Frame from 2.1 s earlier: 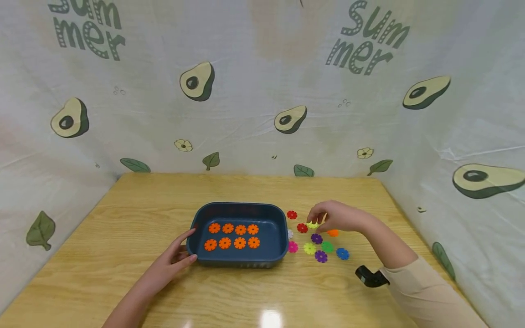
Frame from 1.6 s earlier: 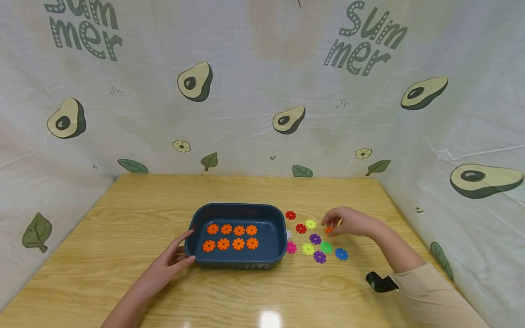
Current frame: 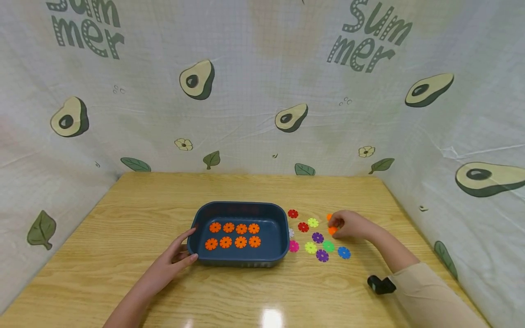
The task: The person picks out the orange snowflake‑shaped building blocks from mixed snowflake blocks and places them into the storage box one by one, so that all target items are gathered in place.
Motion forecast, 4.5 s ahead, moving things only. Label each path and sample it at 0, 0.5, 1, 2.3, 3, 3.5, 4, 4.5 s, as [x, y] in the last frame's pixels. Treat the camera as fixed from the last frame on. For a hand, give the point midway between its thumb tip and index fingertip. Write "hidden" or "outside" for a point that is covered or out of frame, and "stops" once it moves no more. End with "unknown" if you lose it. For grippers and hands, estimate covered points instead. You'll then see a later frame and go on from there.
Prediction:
orange snowflake block: [332, 231] [333, 232] [331, 232] [303, 224] [279, 220] [268, 220] [266, 224] [265, 227]
right hand: [335, 236] [336, 237] [336, 238] [303, 231] [280, 227] [269, 226] [266, 231] [266, 233]

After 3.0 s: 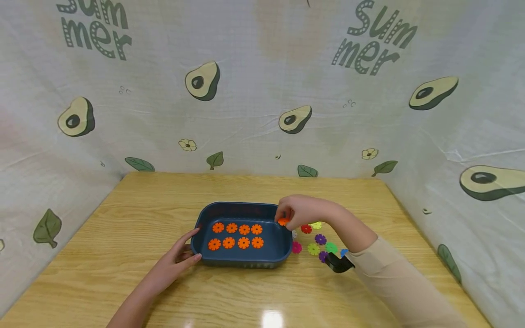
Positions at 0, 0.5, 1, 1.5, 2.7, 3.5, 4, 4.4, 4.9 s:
orange snowflake block: [283, 221] [272, 221] [269, 225] [269, 228] stops
right hand: [283, 228] [273, 227] [269, 232] [269, 234] [277, 233] [310, 222] [328, 219] [335, 219] [337, 223]

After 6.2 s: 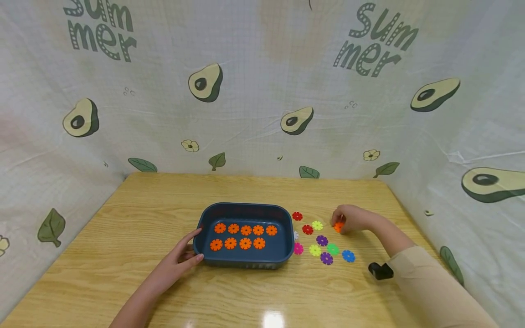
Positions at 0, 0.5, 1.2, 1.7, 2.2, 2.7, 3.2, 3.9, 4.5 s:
orange snowflake block: [339, 227] [334, 228] [320, 230] [308, 230] [292, 233] [282, 234] [274, 237] [273, 241] [272, 242]
right hand: [341, 233] [338, 231] [323, 231] [309, 233] [294, 234] [283, 232] [275, 235] [272, 241] [271, 240]

